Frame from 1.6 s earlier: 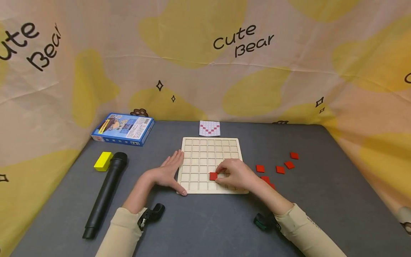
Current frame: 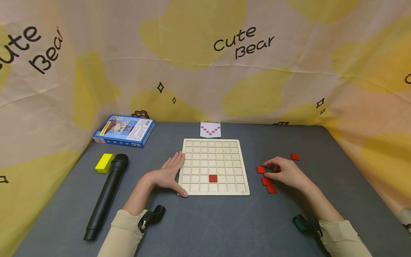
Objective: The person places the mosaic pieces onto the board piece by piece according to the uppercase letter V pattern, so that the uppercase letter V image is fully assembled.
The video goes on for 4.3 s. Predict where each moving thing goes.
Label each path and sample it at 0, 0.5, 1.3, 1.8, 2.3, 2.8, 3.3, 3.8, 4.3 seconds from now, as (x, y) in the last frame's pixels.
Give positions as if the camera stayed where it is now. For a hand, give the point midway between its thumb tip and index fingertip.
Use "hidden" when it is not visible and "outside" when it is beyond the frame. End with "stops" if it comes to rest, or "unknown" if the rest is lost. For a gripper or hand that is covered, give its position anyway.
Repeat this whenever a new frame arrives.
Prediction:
red square mosaic tile: (261, 170) (259, 168) (210, 170) (204, 170) stops
red square mosaic tile: (266, 181) (266, 181) (266, 181) (266, 181) (266, 181) (266, 181) (266, 181) (262, 176) (250, 166)
right hand: (263, 171) (260, 170) (211, 172) (204, 171) (208, 170) (243, 172) (264, 182) (261, 178) (248, 169)

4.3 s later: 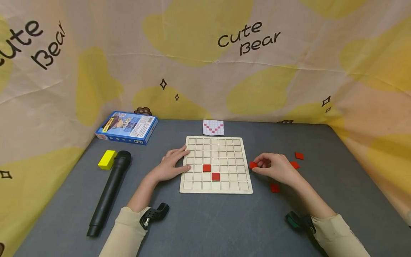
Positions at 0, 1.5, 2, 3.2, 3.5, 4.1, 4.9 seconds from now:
red square mosaic tile: (254, 165) (199, 160) stops
red square mosaic tile: (275, 188) (275, 188) hidden (275, 187) (275, 187) (263, 175) (212, 158)
right hand: (251, 168) (197, 162) (215, 156) (274, 188) (274, 190) (261, 178) (210, 161)

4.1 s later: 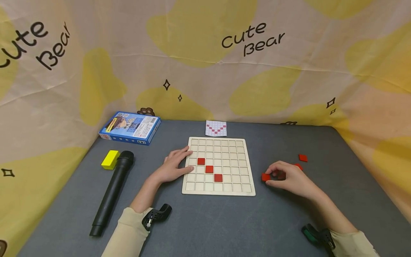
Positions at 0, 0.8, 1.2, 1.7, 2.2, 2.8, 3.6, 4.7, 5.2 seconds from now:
red square mosaic tile: (266, 177) (214, 159) (198, 154) (193, 153) stops
right hand: (264, 180) (213, 162) (195, 155) (191, 155) (193, 153) (230, 134) (275, 152) (290, 175) (286, 172)

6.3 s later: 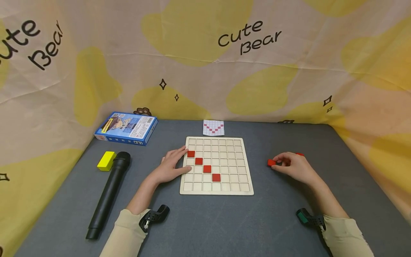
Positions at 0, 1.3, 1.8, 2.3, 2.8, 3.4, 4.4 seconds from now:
red square mosaic tile: (272, 163) (224, 169) stops
red square mosaic tile: (291, 162) (291, 162) (291, 162) (291, 162) (291, 162) (290, 162) (259, 159)
right hand: (271, 165) (224, 171) (226, 170) (252, 163) (282, 161) (288, 162) (258, 161)

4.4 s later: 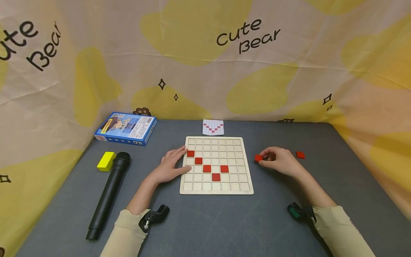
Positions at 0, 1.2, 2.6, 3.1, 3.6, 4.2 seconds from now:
red square mosaic tile: (259, 158) (232, 161) stops
red square mosaic tile: (301, 155) (301, 155) (301, 155) (299, 154) (290, 154) (262, 153)
right hand: (258, 160) (232, 162) (296, 153) (298, 156) (290, 155) (260, 154)

